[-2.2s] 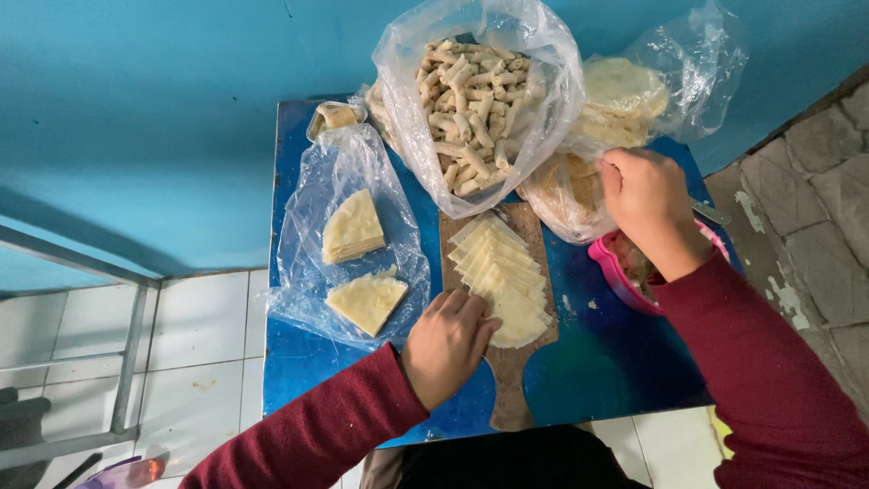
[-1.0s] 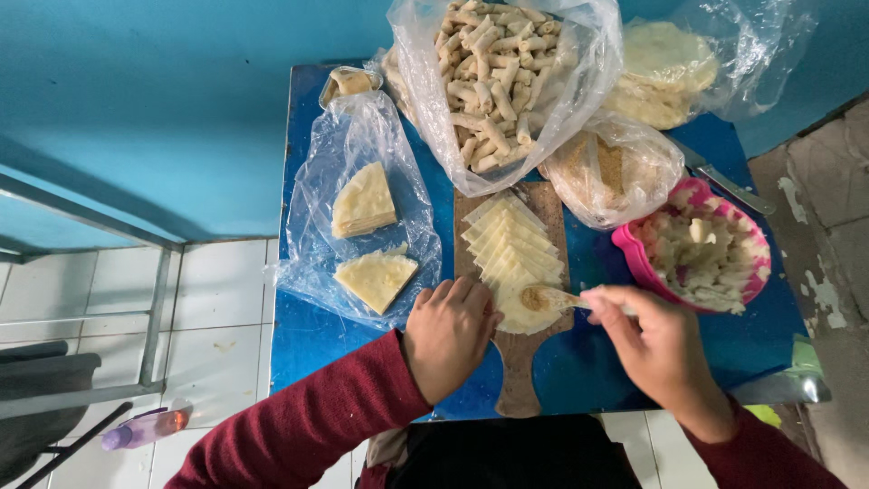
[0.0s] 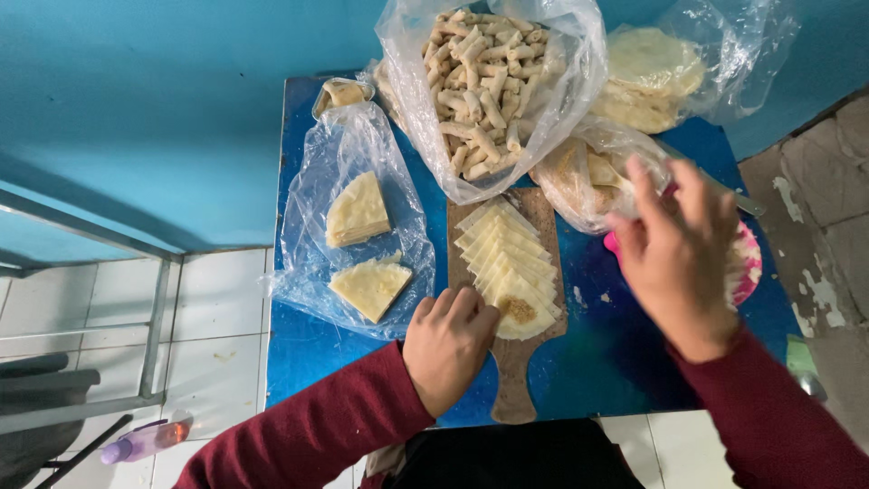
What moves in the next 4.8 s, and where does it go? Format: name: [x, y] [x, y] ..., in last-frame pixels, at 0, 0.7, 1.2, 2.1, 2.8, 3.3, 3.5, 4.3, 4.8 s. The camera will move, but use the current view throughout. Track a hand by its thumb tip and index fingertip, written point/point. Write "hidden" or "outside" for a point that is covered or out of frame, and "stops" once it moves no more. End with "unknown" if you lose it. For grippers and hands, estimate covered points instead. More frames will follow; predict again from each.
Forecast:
left hand: [489, 328]/[490, 320] [496, 319]/[492, 312] [511, 321]/[512, 309] [491, 324]/[484, 315] [505, 321]/[504, 312] [496, 321]/[498, 314] [504, 325]/[502, 319] [506, 323]/[506, 314] [509, 307]/[497, 297]
right hand: [616, 224]/[629, 175] [537, 317]/[526, 285] [543, 327]/[552, 316] [530, 327]/[539, 310] [525, 329]/[536, 314] [526, 328]/[532, 315] [527, 328]/[529, 315] [533, 328]/[530, 312] [521, 313]/[530, 311]

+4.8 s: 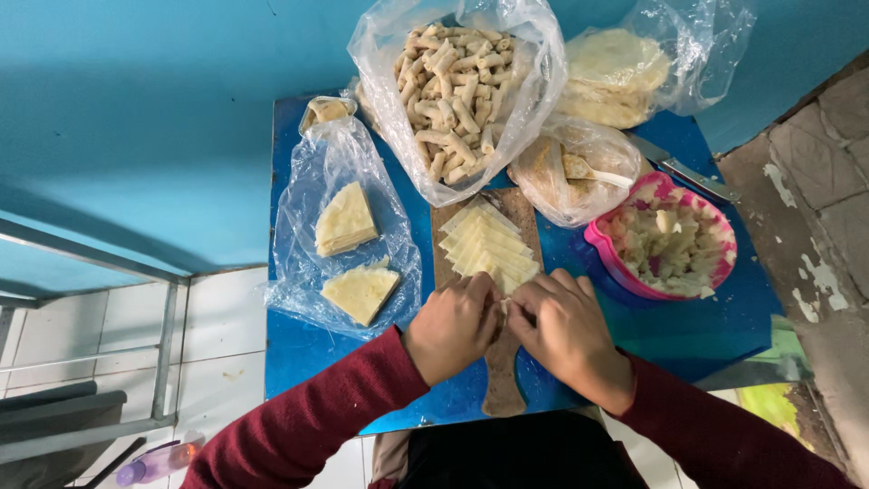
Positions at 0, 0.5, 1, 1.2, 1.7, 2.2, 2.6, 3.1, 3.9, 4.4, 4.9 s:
small white plastic spoon: [597, 174] [597, 174] [597, 174] [597, 174] [597, 174] [597, 174] [597, 174] [597, 174] [607, 176] [613, 185] [608, 174]
thin triangular pastry wrapper: [502, 306] [509, 311] [508, 314] [506, 314] [508, 306] [508, 301] [508, 291] [512, 273] hidden hidden hidden
left hand: [499, 307]/[488, 298] [503, 311]/[494, 302] [495, 329]/[499, 308] [495, 329]/[499, 312] [490, 328]/[500, 311] [495, 318]/[496, 306] [495, 311]/[500, 296] [507, 307]/[497, 276] [541, 361]/[533, 339] unknown
right hand: [512, 312]/[521, 309] [521, 317]/[520, 306] [524, 324]/[519, 310] [521, 321]/[518, 310] [518, 317]/[520, 311] [523, 311]/[519, 299] [526, 305]/[519, 293] [521, 285]/[521, 264] [607, 186]/[627, 157] [617, 198]/[633, 179] [628, 176]/[631, 167]

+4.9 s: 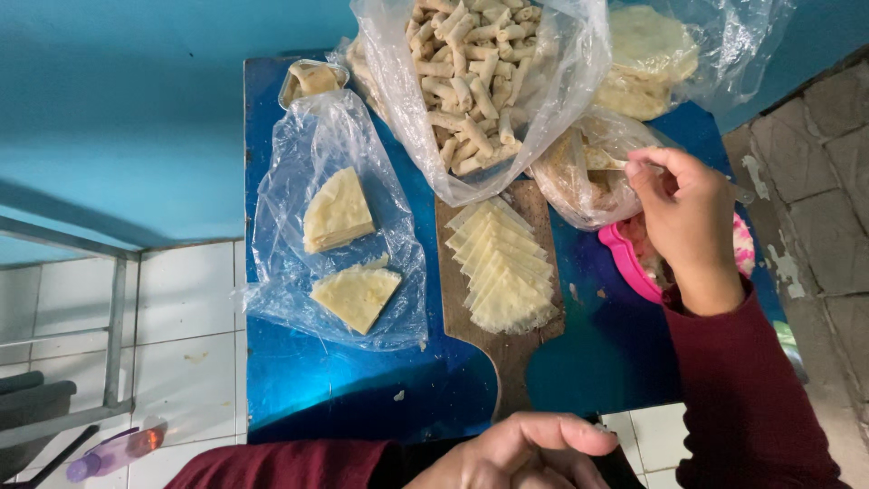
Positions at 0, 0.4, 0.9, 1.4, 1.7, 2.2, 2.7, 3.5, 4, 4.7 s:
small white plastic spoon: [611, 162] [610, 170] [632, 169] [614, 164] [636, 166] [550, 267] [534, 287] [627, 176] [603, 177] [603, 177]
right hand: [632, 166]/[636, 156] [644, 169]/[633, 162] [684, 166]/[672, 163] [655, 158]/[640, 154] [689, 167]/[676, 161] [601, 269]/[586, 258] [591, 307]/[573, 294] [665, 198]/[660, 182] [539, 310]/[547, 296] [533, 314]/[527, 296]

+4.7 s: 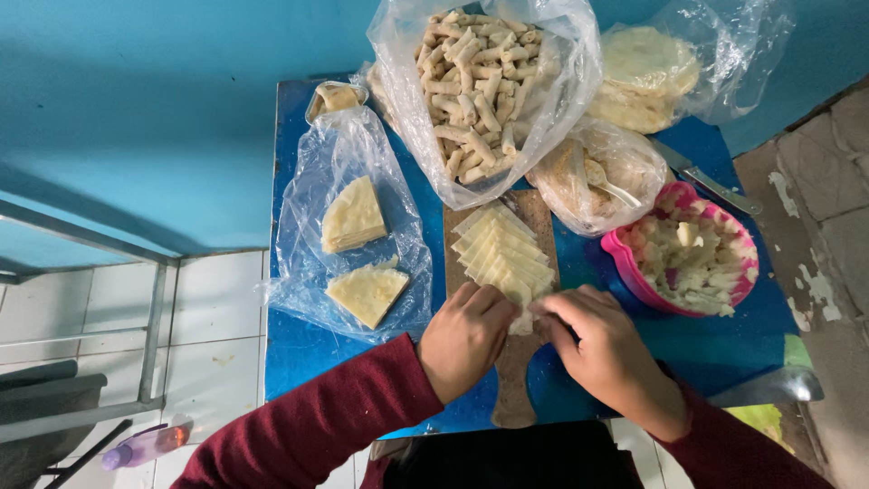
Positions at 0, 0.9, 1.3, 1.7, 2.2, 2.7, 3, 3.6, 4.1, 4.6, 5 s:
thin triangular pastry wrapper: [523, 312] [513, 300] [513, 303] [512, 297] [508, 289] [508, 278] [506, 264] [501, 261] [506, 257] [494, 241] hidden
left hand: [506, 326]/[514, 310] [500, 309]/[498, 297] [499, 317]/[498, 304] [498, 313]/[504, 299] [497, 306]/[502, 291] [495, 294]/[501, 275] [495, 302]/[489, 275] [502, 296]/[493, 279] [499, 286]/[506, 255] [513, 269]/[513, 252] [510, 159]/[487, 112]
right hand: [542, 322]/[537, 304] [525, 309]/[526, 293] [528, 310]/[523, 304] [523, 307]/[521, 296] [522, 298]/[519, 289] [534, 299]/[518, 281] [525, 271]/[529, 265] [593, 146]/[607, 93] [610, 201]/[619, 186] [630, 175]/[617, 168] [669, 179]/[651, 178]

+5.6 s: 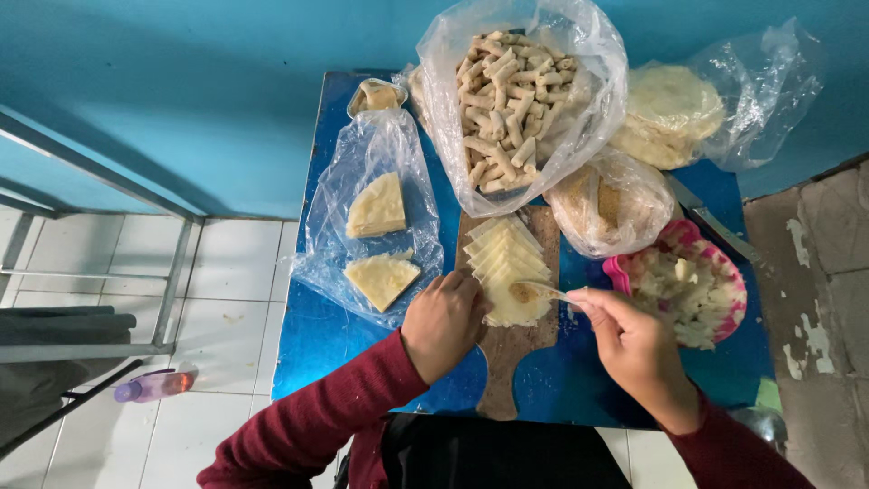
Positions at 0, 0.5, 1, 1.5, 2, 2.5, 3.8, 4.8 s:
small white plastic spoon: [546, 292] [559, 291] [634, 212] [629, 219] stops
thin triangular pastry wrapper: [515, 297] [515, 297] [521, 295] [521, 300] [519, 298] [519, 301] [515, 288] [505, 264]
left hand: [484, 311]/[476, 298] [491, 308]/[484, 303] [511, 302]/[508, 293] [518, 317]/[518, 298] [510, 321]/[518, 303] [514, 336]/[512, 314] [498, 326]/[506, 300] [496, 303]/[499, 276]
right hand: [588, 304]/[577, 293] [598, 295]/[585, 285] [645, 244]/[648, 219] [543, 321]/[550, 307] [542, 322]/[542, 303] [536, 327]/[532, 314] [525, 312]/[523, 301] [528, 298]/[518, 274]

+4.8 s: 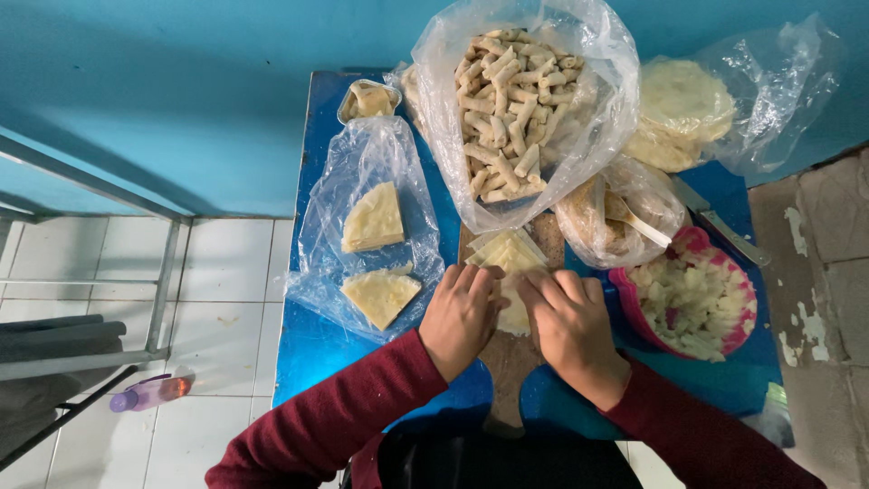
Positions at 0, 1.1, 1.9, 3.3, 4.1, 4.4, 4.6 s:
small white plastic spoon: [634, 220] [620, 213] [649, 219] [653, 230] stops
thin triangular pastry wrapper: [511, 283] [505, 173] hidden hidden hidden hidden hidden
left hand: [497, 305]/[499, 278] [517, 183]/[506, 129] [486, 318]/[475, 305] [505, 314]/[498, 305] [498, 337]/[516, 310] [516, 337]/[508, 311] [509, 316]/[504, 304]
right hand: [530, 300]/[519, 276] [635, 232]/[635, 214] [694, 222]/[681, 216] [545, 313]/[553, 306] [539, 326]/[532, 306] [537, 324]/[538, 317] [532, 313]/[539, 305]

